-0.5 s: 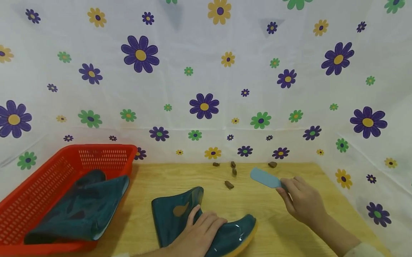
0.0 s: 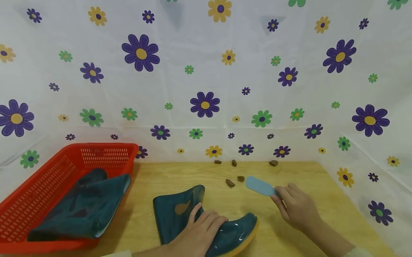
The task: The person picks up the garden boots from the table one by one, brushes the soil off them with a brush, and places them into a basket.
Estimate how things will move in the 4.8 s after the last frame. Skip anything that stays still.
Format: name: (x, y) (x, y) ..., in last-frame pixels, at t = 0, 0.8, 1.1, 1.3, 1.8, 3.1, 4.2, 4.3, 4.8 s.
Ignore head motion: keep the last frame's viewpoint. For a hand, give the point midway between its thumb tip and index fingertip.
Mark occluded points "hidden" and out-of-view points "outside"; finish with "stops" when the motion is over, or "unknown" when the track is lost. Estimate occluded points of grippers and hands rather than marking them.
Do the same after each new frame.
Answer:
light blue brush: (265, 188) (257, 199) (258, 199) (258, 198) (257, 198) (216, 197) (215, 197) (214, 201) (208, 198)
left hand: (220, 231) (234, 233) (232, 231) (231, 228) unknown
right hand: (263, 192) (256, 197) (257, 198) (257, 197) (255, 198) (218, 194) (211, 194) (211, 195) (206, 193)

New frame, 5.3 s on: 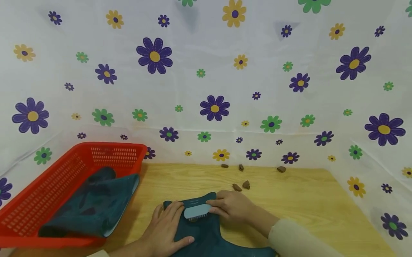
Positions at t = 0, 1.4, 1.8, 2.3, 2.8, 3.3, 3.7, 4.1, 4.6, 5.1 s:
dark teal rubber boot: (203, 238) (203, 238) (203, 237) (203, 237) (201, 236) (202, 235) (211, 221) (217, 200) (221, 203) (223, 226)
light blue brush: (202, 210) (200, 210) (202, 211) (228, 194) (244, 196) (254, 194) (256, 193) (259, 190) (260, 187) (262, 186)
left hand: (185, 214) (183, 212) (182, 212) (181, 211) (181, 199) (184, 193) (198, 180) (203, 166) (197, 189) (190, 205)
right hand: (203, 202) (200, 202) (204, 198) (224, 189) (243, 194) (252, 192) (254, 192) (257, 191) (259, 190) (261, 189)

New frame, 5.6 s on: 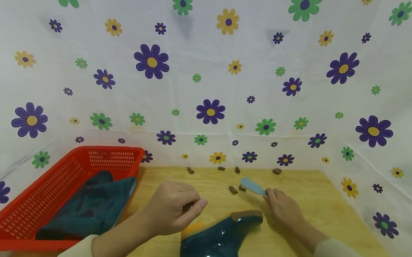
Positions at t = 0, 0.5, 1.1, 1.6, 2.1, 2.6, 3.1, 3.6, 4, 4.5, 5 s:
dark teal rubber boot: (218, 238) (218, 239) (221, 240) (208, 231) (209, 228) (208, 228) (209, 227) (210, 227) (208, 228) stops
light blue brush: (257, 188) (256, 191) (258, 195) (268, 197) (273, 208) (268, 206) (268, 205) (271, 202) (268, 205) (264, 202) (272, 200)
elongated brown soil clump: (246, 214) (246, 214) (249, 220) (236, 203) stops
left hand: (196, 201) (207, 211) (207, 222) (199, 207) stops
right hand: (256, 190) (256, 191) (258, 195) (266, 196) (267, 204) (263, 204) (262, 201) (265, 198) (264, 200) (260, 196) (266, 196)

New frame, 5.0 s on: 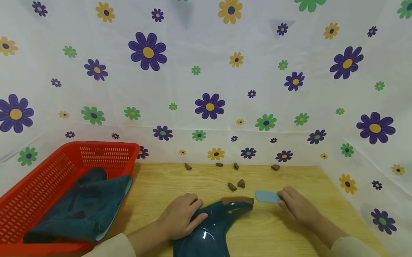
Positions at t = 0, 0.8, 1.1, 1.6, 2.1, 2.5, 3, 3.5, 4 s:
light blue brush: (272, 198) (271, 199) (253, 199) (265, 200) (248, 199) (259, 198) (247, 194) (236, 201) (250, 179)
elongated brown soil clump: (236, 200) (236, 200) (229, 199) (232, 200) (227, 200) (229, 200) (227, 201) (225, 192) (224, 184)
right hand: (266, 194) (264, 194) (252, 195) (260, 195) (248, 194) (254, 195) (244, 191) (234, 195) (244, 179)

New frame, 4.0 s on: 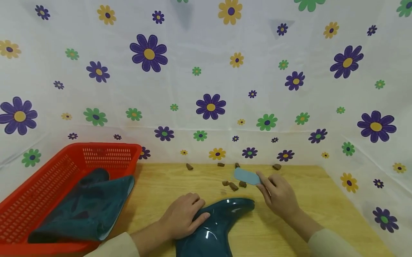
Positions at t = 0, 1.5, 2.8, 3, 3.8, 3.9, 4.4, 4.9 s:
dark teal rubber boot: (209, 228) (208, 242) (207, 240) stops
light blue brush: (251, 178) outside outside outside outside outside outside outside
elongated brown soil clump: (225, 183) (204, 195) stops
right hand: (245, 179) outside (235, 256) outside (228, 251) (228, 247) outside (229, 249)

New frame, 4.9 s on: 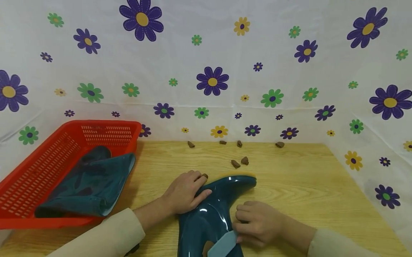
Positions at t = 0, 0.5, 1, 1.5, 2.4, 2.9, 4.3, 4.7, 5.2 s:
light blue brush: (226, 243) (231, 246) (232, 234) (221, 239) (219, 237) (227, 244) (214, 233) (228, 226) (221, 240)
right hand: (228, 228) (231, 231) (233, 222) (224, 224) (222, 222) (227, 229) (219, 220) (230, 217) (225, 228)

